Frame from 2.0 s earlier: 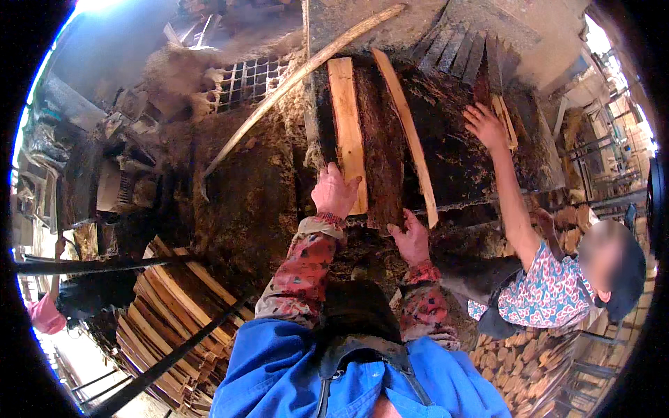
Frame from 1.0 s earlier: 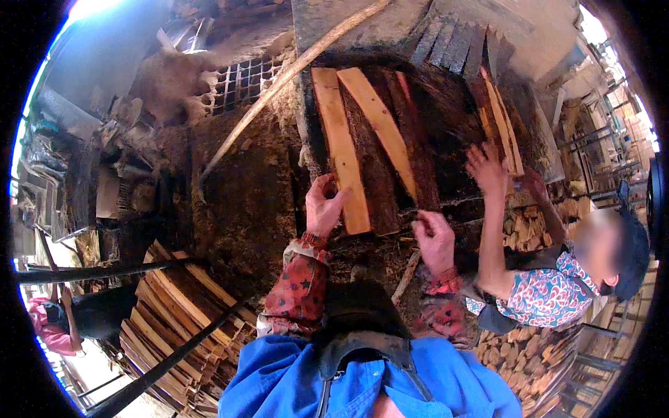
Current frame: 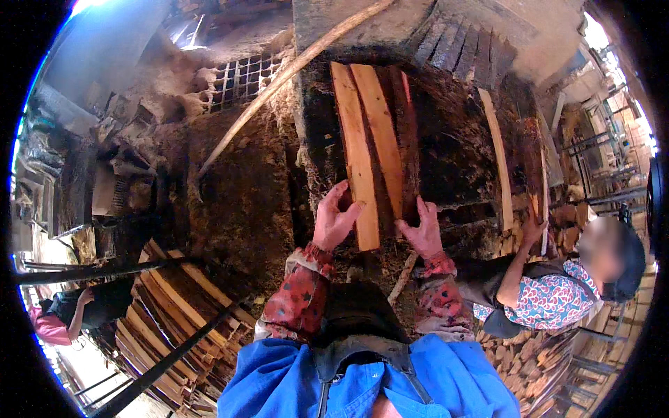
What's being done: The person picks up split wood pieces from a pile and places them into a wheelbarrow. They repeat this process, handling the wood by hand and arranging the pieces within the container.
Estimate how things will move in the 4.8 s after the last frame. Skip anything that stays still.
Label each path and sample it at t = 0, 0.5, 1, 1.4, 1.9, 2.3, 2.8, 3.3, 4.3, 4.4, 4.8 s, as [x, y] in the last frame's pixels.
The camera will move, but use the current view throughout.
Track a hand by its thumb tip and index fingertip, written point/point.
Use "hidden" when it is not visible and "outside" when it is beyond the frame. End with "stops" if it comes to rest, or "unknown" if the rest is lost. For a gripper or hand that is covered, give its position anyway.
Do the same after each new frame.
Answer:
straight pale wood plank: [356, 153] [348, 149] [345, 148] [347, 147] [352, 147] [353, 146] [345, 163] [383, 138] [363, 155] [362, 158] [355, 167]
wide rough bark slab: [374, 167] [363, 146] [363, 146] [363, 146] [363, 146] [363, 146] [363, 146] [363, 146] [331, 156] [330, 156] [324, 166]
narrow pale wood plank: [384, 141] [378, 145] [378, 145] [378, 145] [378, 145] [379, 144] [375, 144] [320, 83] stops
dark reddish bark slab: [408, 144] [404, 147] [404, 147] [404, 147] [404, 147] [403, 106] [401, 116] [367, 113] stops
long bark-backed wood slab: [499, 157] [499, 157] [493, 185] [466, 217] [394, 134] [397, 128] [398, 131] [404, 149] hidden hidden hidden
left hand: [358, 203]/[350, 183] [350, 199]/[343, 187] [351, 195]/[339, 183] [357, 195]/[342, 181] [363, 194]/[348, 180] [362, 178]/[344, 167] [349, 200]/[349, 186] [377, 181]/[367, 170] [332, 214]/[324, 212] [332, 215]/[324, 212] [326, 222]/[318, 214]
right hand: [399, 223]/[420, 196] [476, 201]/[488, 192] [483, 217]/[488, 215] [451, 267]/[457, 258] [402, 191]/[413, 169] [395, 164]/[419, 145] [405, 171]/[420, 155] [416, 179]/[431, 164] [355, 177]/[381, 149] [352, 181]/[378, 152] [351, 199]/[374, 168]

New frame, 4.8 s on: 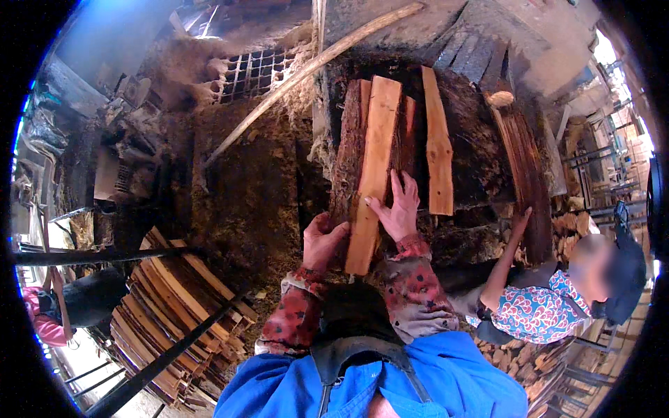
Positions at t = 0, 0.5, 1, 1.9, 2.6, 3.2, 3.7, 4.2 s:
straight pale wood plank: [376, 170] [387, 173] [384, 171] [385, 164] [399, 97] stops
wide rough bark slab: [347, 167] [358, 163] [362, 160] [367, 148] [361, 147] stops
dark reddish bark slab: [410, 131] [414, 133] [407, 155] hidden hidden hidden hidden hidden
knotty tapered pale plank: [438, 142] [438, 142] [434, 140] [416, 161] [383, 165] stops
thick rounded bark slab: hidden hidden hidden hidden hidden [468, 147] [468, 147] [445, 167]
left hand: [346, 222]/[337, 214] [371, 205]/[365, 195] [378, 204]/[367, 194] [376, 182]/[368, 183] [382, 193]/[362, 189] stops
right hand: [370, 201]/[394, 173] [382, 205]/[404, 176] [423, 194]/[438, 178] [417, 237]/[415, 230] [433, 215]/[443, 206] [426, 221]/[433, 211] [432, 218]/[446, 207] [441, 218]/[451, 209]

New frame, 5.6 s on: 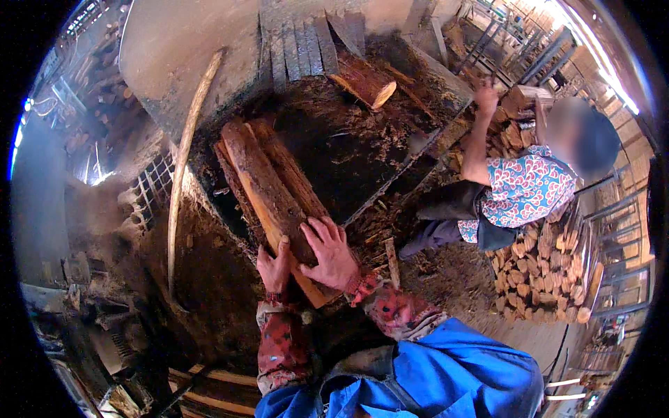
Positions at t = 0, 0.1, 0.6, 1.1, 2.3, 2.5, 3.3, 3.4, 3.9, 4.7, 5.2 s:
wide rough bark slab: [238, 193] [238, 192] [247, 205] stops
thick rounded bark slab: [272, 199] [272, 197] [278, 203] [284, 205] [282, 208] [281, 206] [282, 208] [280, 209] [280, 208] [278, 208] [275, 210]
narrow dark bark slab: hidden [482, 49] [482, 49] [314, 165] [306, 195] stops
thin bark-backed pale slab: hidden hidden hidden hidden [309, 143] [309, 143] [307, 160] [310, 170] [311, 180] [310, 188] [297, 196]
right hand: [304, 264]/[306, 222] [304, 266]/[305, 224] [304, 262]/[306, 224] [352, 221]/[360, 197] [351, 251]/[351, 239] [359, 212]/[359, 201] [359, 213]/[361, 205] [356, 219]/[357, 214] [360, 231]/[359, 228] [358, 242]/[355, 244] [351, 214]/[354, 206]

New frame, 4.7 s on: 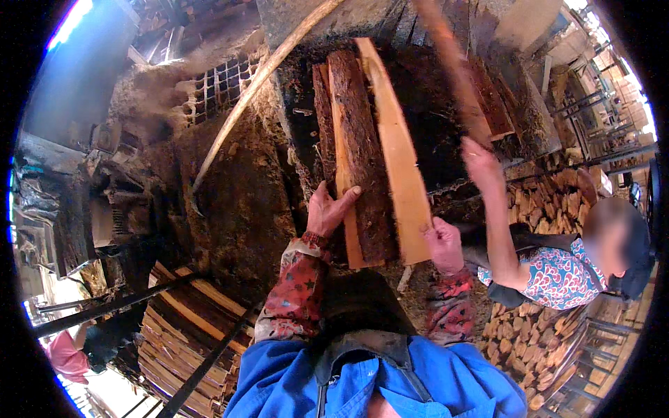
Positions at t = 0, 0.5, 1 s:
thin bark-backed pale slab: [400, 152] [380, 152] [380, 152]
thin dark bark slab: [456, 68] [456, 68] [399, 84]
right hand: [424, 226]/[418, 226] [429, 196]/[434, 190] [437, 146]/[442, 133]

